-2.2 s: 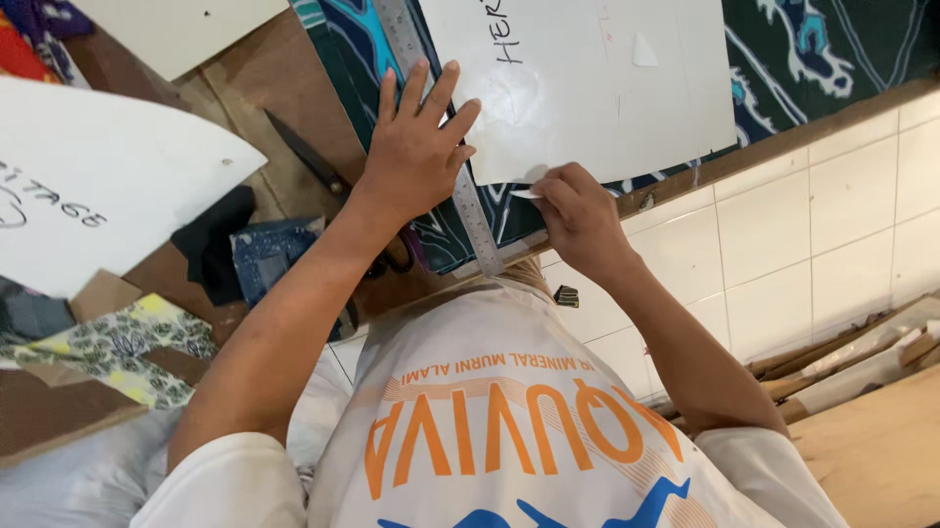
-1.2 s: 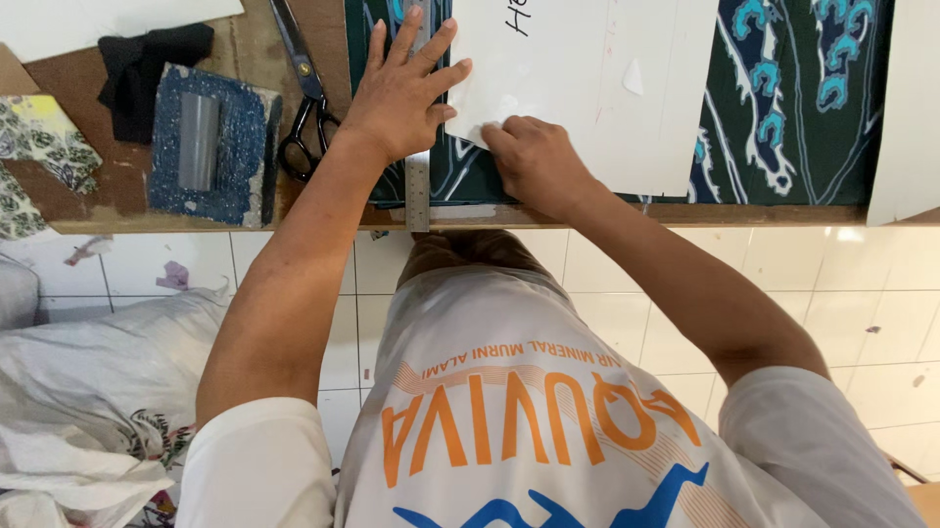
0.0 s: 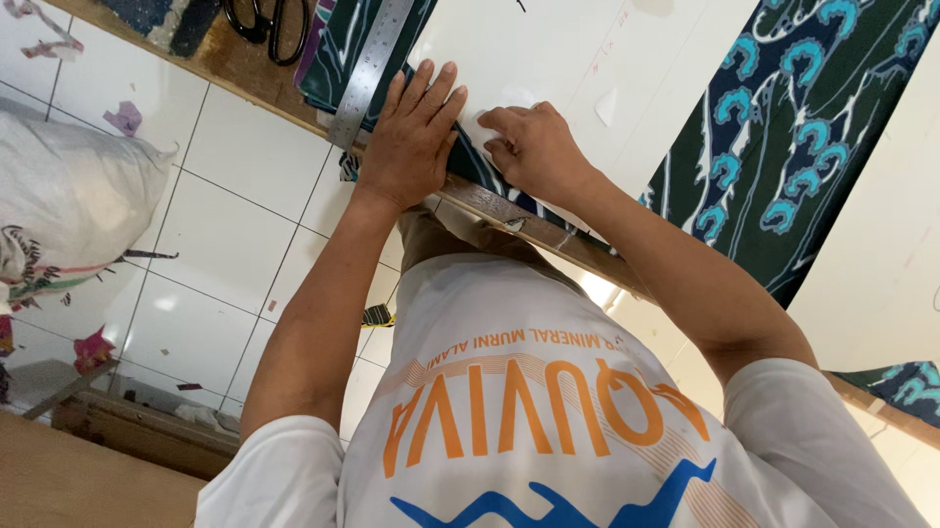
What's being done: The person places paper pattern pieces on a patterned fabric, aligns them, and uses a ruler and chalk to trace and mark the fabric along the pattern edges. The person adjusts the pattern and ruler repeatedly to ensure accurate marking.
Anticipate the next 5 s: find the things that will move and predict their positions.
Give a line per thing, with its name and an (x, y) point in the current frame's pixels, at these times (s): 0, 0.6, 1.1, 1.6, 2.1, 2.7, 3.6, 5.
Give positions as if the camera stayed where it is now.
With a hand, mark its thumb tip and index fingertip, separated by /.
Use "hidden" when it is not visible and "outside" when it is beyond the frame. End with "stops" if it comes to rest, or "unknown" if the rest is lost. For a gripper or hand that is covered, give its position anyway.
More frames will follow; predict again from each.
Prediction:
white square tailor's chalk: (483, 133) (489, 146) (487, 144) (497, 154) (484, 149) (609, 235) (664, 254) (672, 239)
left hand: (454, 129)/(463, 89) (455, 129)/(463, 91) (462, 133)/(463, 92) (456, 133)/(462, 95) (467, 141)/(458, 96) (462, 143)/(460, 95) (454, 153)/(465, 113) (602, 7)/outside
right hand: (490, 146)/(481, 127) (493, 158)/(486, 136) (494, 160)/(490, 144) (500, 169)/(496, 148) (491, 162)/(482, 144) (610, 264)/(598, 241) (659, 259)/(668, 260) (674, 245)/(685, 226)

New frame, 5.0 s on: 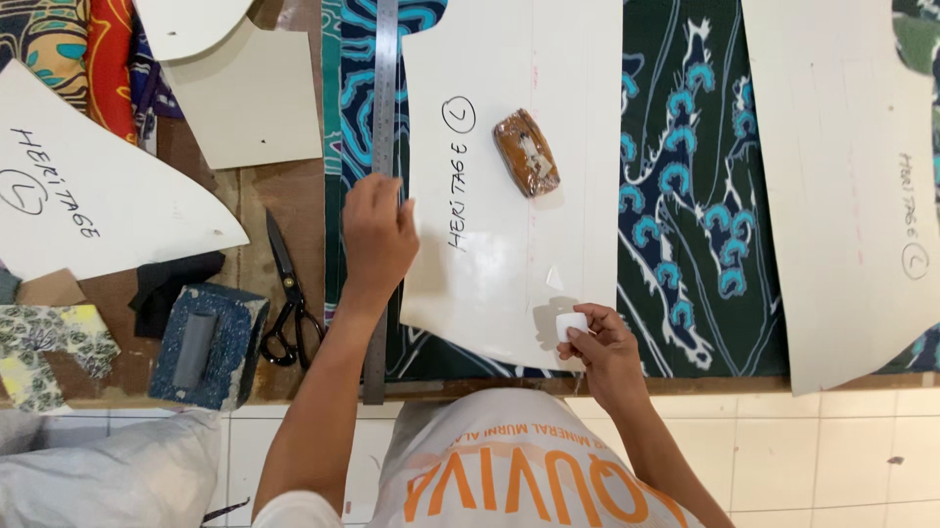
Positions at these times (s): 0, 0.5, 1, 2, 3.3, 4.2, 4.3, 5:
white square tailor's chalk: (571, 326) (501, 12) (386, 26) (432, 16) (467, 8) outside outside outside
left hand: (410, 206)/(398, 186) (430, 66)/(417, 38) (434, 75)/(412, 45) (447, 80)/(429, 47) (455, 91)/(441, 59) (453, 81)/(440, 46) stops
right hand: (574, 330)/(576, 310) (498, 34)/(496, 6) (399, 34)/(381, 15) (458, 18)/(428, 10) (463, 10)/outside outside outside outside

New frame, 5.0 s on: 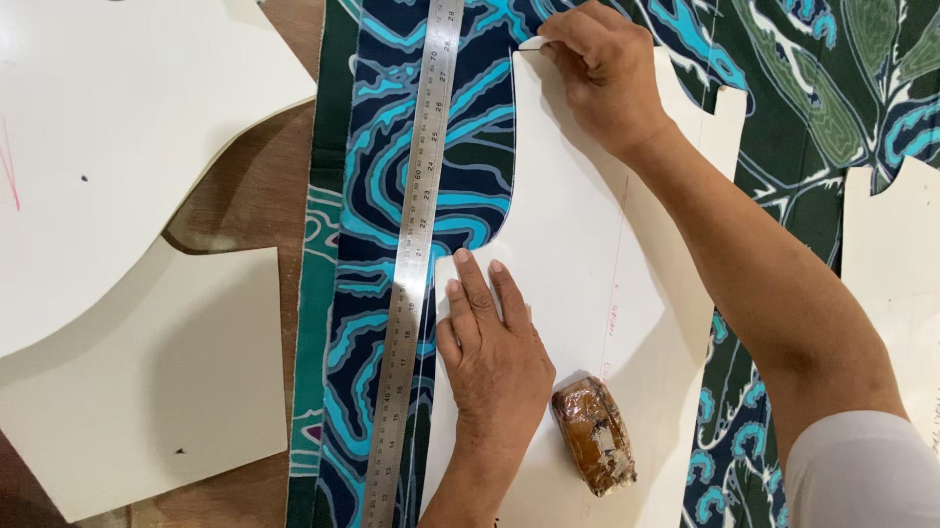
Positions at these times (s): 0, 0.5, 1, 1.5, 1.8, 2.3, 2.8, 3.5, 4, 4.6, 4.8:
white square tailor's chalk: (533, 43) (546, 30) (603, 59) (656, 85) (672, 81) (722, 59) (714, 44) outside (757, 9) (780, 10) (765, 11)
left hand: (516, 321)/(491, 268) (522, 312)/(490, 264) (517, 302)/(484, 256) (526, 308)/(509, 267) (582, 395)/(609, 384) (679, 101)/(707, 74) (662, 48)/outside (709, 35)/outside (712, 61)/outside (694, 47)/(743, 35) (692, 45)/(744, 33)
right hand: (556, 41)/(544, 41) (575, 33)/(557, 27) (703, 12)/(685, 16) (665, 101)/(677, 83) (671, 96)/(687, 82) (710, 73)/(731, 69) (698, 75)/(725, 76) outside (758, 30)/(768, 10) (783, 15)/outside (763, 18)/outside

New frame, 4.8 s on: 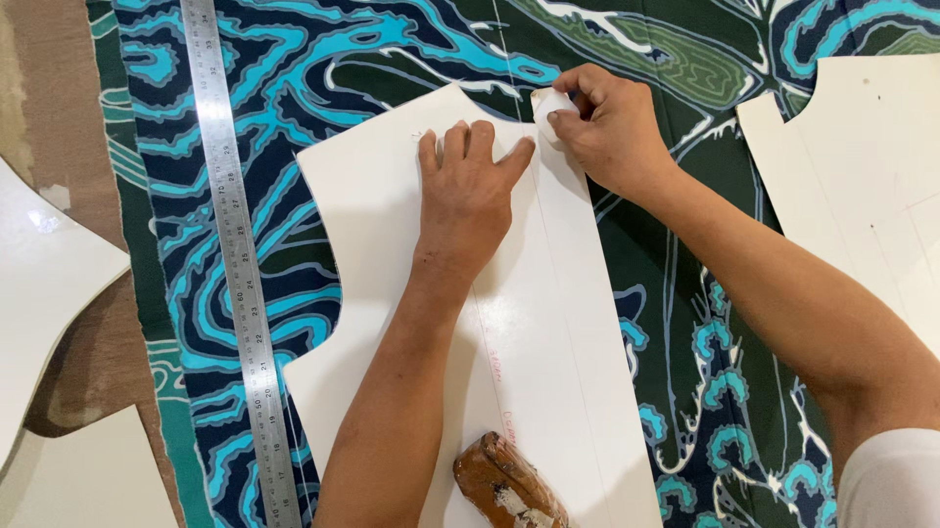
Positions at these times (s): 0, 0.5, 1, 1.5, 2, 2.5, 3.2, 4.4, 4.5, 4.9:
white square tailor's chalk: (555, 107) (548, 87) (557, 82) (559, 86) (580, 70) (568, 53) (698, 306) outside outside outside
left hand: (490, 169)/(528, 139) (496, 166)/(530, 140) (493, 174)/(530, 143) (490, 172)/(533, 141) (512, 191)/(549, 157) (544, 191)/(559, 153) (527, 225)/(542, 187) outside outside outside
right hand: (555, 113)/(557, 91) (550, 89)/(553, 66) (578, 77)/(567, 70) (590, 89)/(568, 76) (582, 68)/(593, 47) (569, 54)/(574, 35) (713, 333)/(731, 305) outside outside outside

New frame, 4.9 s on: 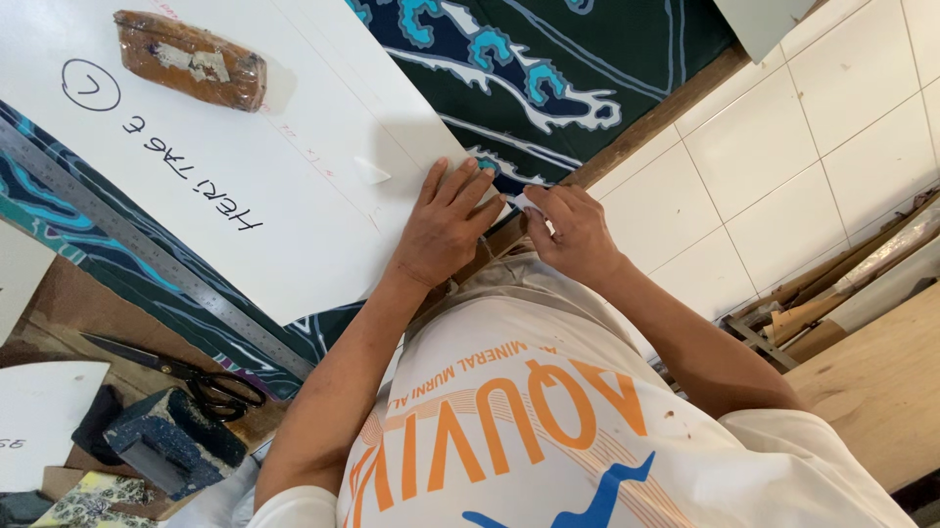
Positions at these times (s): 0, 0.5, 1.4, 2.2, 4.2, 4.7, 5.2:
long steel ruler: (154, 257) (154, 257) (4, 145) (134, 49) (381, 105) (386, 113) (353, 54)
left hand: (477, 215)/(500, 200) (480, 214)/(500, 199) (262, 347)/(243, 362) (378, 223)/(369, 223) unknown
right hand: (530, 214)/(527, 194) (541, 228)/(532, 210) (382, 286)/(397, 279) (396, 280)/(379, 216) (509, 274)/(516, 242) stops

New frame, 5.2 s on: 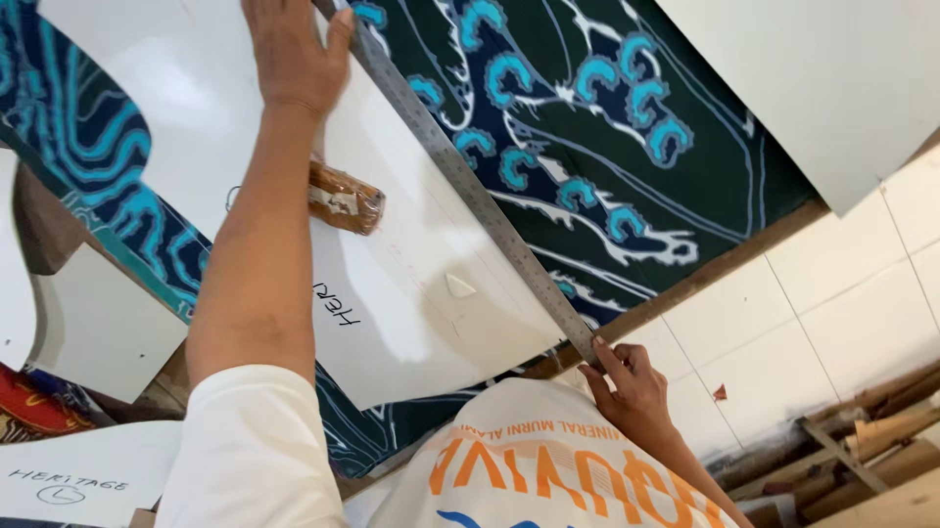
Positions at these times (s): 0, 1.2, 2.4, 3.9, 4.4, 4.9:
white square tailor's chalk: hidden (444, 50) hidden hidden hidden (602, 415)
long steel ruler: (458, 176) (360, 79) (323, 55) (452, 236) (470, 250) (440, 239)
left hand: (339, 20)/outside outside outside (464, 257)/(399, 183) (466, 253)/(397, 180) (467, 278)/(405, 205)
right hand: (583, 366)/(593, 337) (441, 54)/(432, 36) unknown

